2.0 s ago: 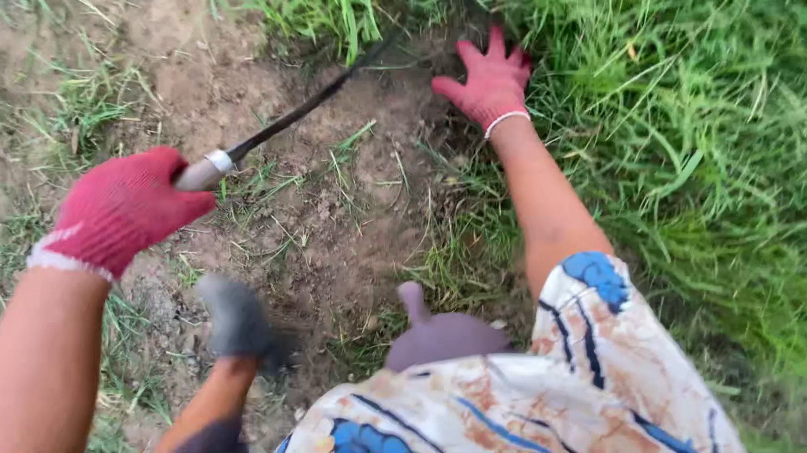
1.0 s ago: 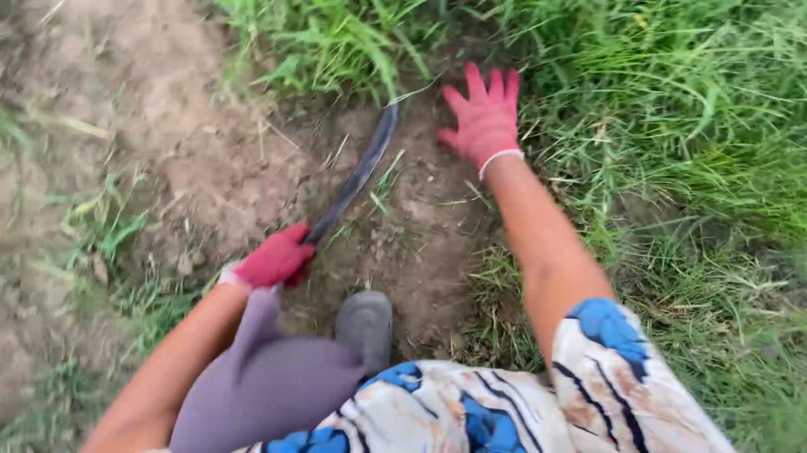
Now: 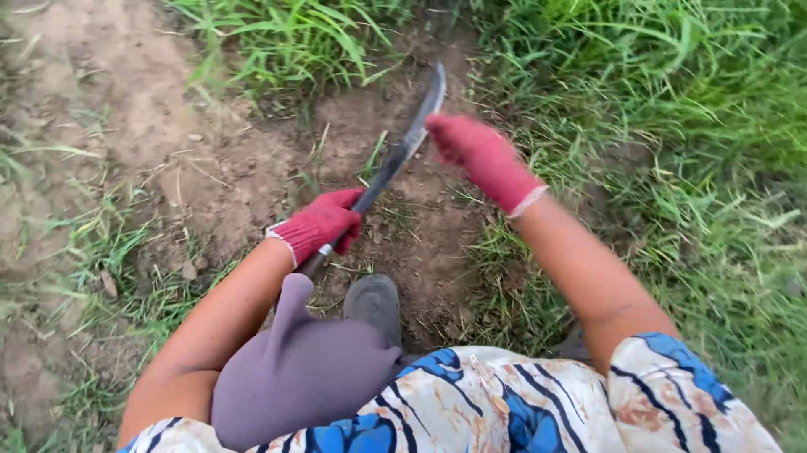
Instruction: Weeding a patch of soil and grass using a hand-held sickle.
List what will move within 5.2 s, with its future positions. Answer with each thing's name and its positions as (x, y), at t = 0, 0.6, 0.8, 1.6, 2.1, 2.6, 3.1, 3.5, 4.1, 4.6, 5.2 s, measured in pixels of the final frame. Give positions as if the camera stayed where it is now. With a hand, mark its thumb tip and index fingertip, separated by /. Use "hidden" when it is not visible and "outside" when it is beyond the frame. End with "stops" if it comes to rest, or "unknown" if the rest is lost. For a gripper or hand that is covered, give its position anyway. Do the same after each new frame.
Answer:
curved sickle with wooden handle: (372, 193) (318, 185) (348, 183) (341, 176) (367, 176) (384, 176) (359, 167) (421, 167) (396, 143) (378, 129) (384, 120)
left hand: (358, 223)/(373, 199) (226, 244)/(237, 232) (275, 220)/(274, 227) (217, 195)/(213, 193) (251, 181)/(245, 184) (282, 179)/(281, 184) (255, 178)/(245, 186) (325, 145)/(302, 153) (287, 123)/(268, 131) (263, 116)/(244, 127) (260, 80)/(248, 78)
right hand: (424, 171)/(423, 142) (330, 185)/(347, 167) (364, 172)/(385, 168) (361, 167)/(390, 169) (389, 176)/(414, 183) (410, 176)/(434, 180) (375, 167)/(401, 167) (436, 156)/(457, 159) (421, 147)/(444, 154) (400, 132)/(426, 141) (410, 125)/(434, 138)

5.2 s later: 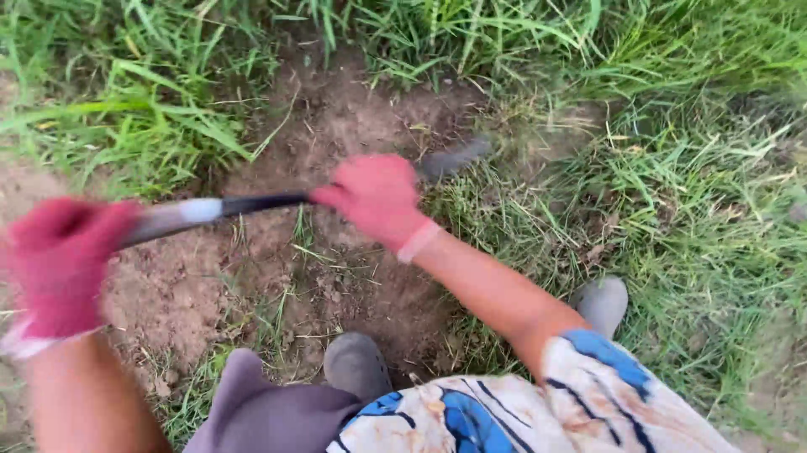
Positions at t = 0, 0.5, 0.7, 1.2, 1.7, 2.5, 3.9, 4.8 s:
curved sickle with wooden handle: (284, 199) (282, 227) (235, 221) (263, 239) (245, 264) (281, 289) (265, 247) (244, 218)
left hand: (126, 215)/(116, 213) (145, 261)/(141, 270) (87, 277)/(82, 281) (135, 268)/(130, 286) (105, 300)/(104, 302) (183, 310)/(177, 328) (113, 271)/(107, 282) (74, 273)/(75, 264)
right hand: (310, 199)/(345, 198) (300, 230)/(342, 223) (258, 224)/(293, 214) (286, 238)/(320, 230) (269, 262)/(306, 252) (303, 277)/(334, 263) (292, 245)/(326, 239) (270, 213)/(308, 201)

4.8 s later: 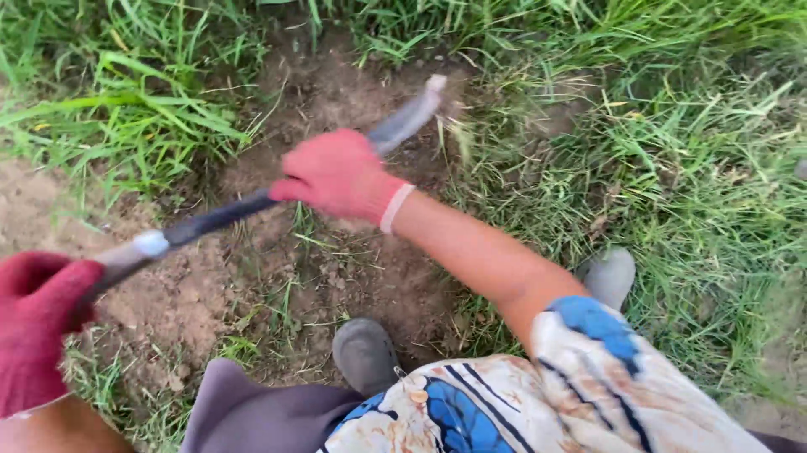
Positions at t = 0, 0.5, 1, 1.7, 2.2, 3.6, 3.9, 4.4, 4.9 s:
curved sickle with wooden handle: (246, 206) (369, 235) (350, 197) (405, 183) (416, 202) (422, 182) (351, 162) (369, 128) (390, 107)
left hand: (84, 269)/(84, 260) (329, 278)/(313, 261) (326, 238)/(316, 246) (397, 220)/(386, 190) (411, 249)/(401, 221) (407, 203)/(403, 188) (396, 198)/(384, 185) (380, 156)/(365, 130) (398, 156)/(379, 124)
right hand: (271, 198)/(308, 185) (390, 227)/(417, 214) (458, 131)/(461, 100) (470, 155)/(471, 148) (484, 144)/(480, 139) (457, 128)/(464, 118) (389, 89)/(394, 87) (447, 37)/(448, 31) (453, 25)/(460, 24)

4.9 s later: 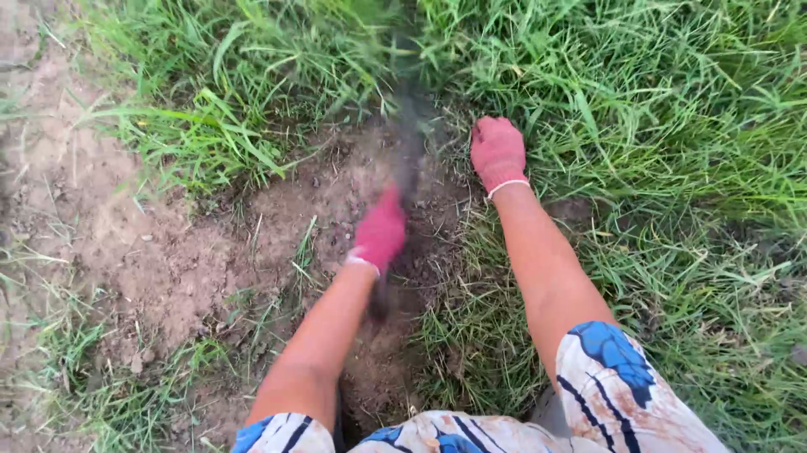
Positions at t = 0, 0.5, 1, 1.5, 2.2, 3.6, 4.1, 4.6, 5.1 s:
curved sickle with wooden handle: (403, 176) (397, 165) (412, 190) (406, 189) (404, 223) (421, 251) (396, 247) (434, 247) (423, 232)
left hand: (399, 218)/(390, 187) (390, 193)/(387, 158) (396, 213)/(389, 180) (390, 214)/(394, 186) (392, 252)/(401, 227) (402, 278)/(402, 250) (395, 271)/(397, 270) (407, 263)/(405, 260) (405, 254)/(404, 255)
right hand: (474, 130)/(481, 130) (476, 135)/(479, 136) (477, 133)/(482, 134) (474, 168)/(495, 151) (516, 174)/(524, 169) (538, 222)/(539, 219) (498, 182)/(504, 168) (497, 193)/(506, 185) (509, 216)/(518, 210)

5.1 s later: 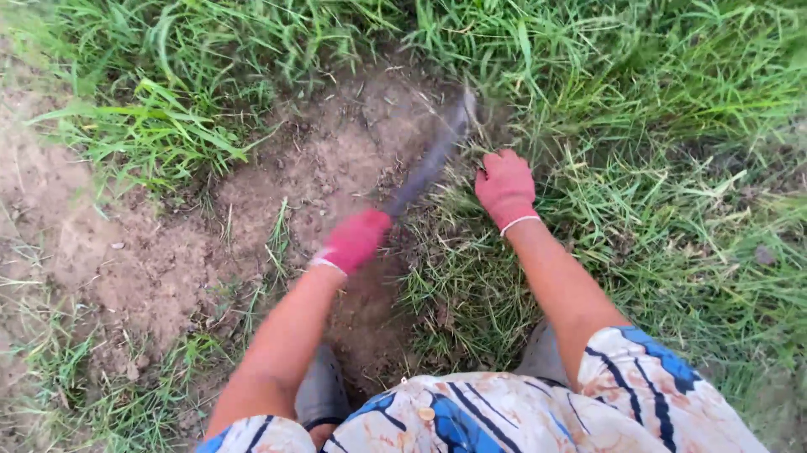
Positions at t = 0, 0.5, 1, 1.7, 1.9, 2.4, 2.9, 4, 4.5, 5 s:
curved sickle with wooden handle: (398, 204) (333, 164) (386, 230) (379, 199) (375, 180) (373, 233) (362, 235) (365, 236) (348, 174) (407, 202)
left hand: (384, 229)/(384, 230) (347, 206)/(347, 207) (349, 247)/(346, 237) (359, 215)/(356, 222) (361, 213)/(363, 219) (344, 244)/(337, 243) (339, 251)/(336, 255) (344, 260)/(337, 262) (352, 205)/(350, 215) (376, 206)/(372, 217)
right hand: (480, 175)/(488, 168) (508, 182)/(518, 175) (498, 128)/(511, 126) (473, 180)/(477, 170) (471, 179)/(476, 170) (479, 186)/(487, 180) (509, 213)/(509, 204) (487, 240)/(486, 236) (507, 248)/(503, 242) (505, 249)/(502, 244)

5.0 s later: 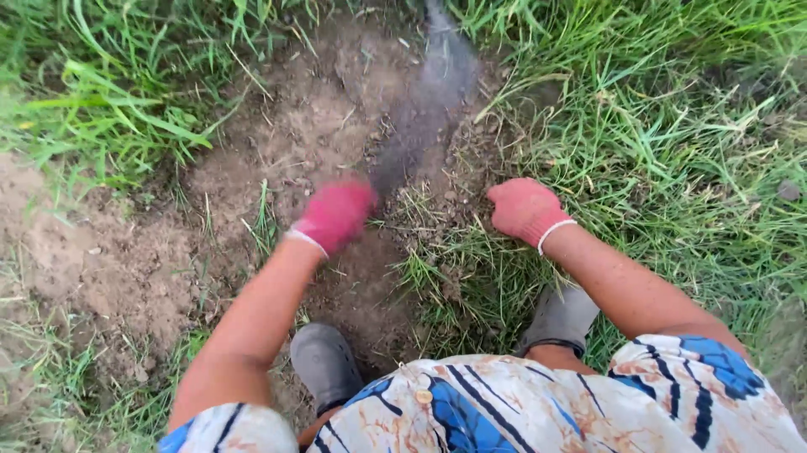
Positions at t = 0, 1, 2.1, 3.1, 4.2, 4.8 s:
curved sickle with wooden handle: (388, 170) (343, 171) (331, 222) (339, 209) (323, 227) (365, 199)
left hand: (354, 179)/(353, 191) (334, 209)/(330, 215) (305, 257)/(296, 259) (305, 246)/(303, 242) (296, 256)/(283, 262) (350, 240)/(342, 244)
right hand: (501, 211)/(497, 204) (499, 212)/(501, 207) (501, 211)/(498, 201) (476, 205)/(476, 190) (503, 242)/(505, 229) (579, 180)/(584, 163)

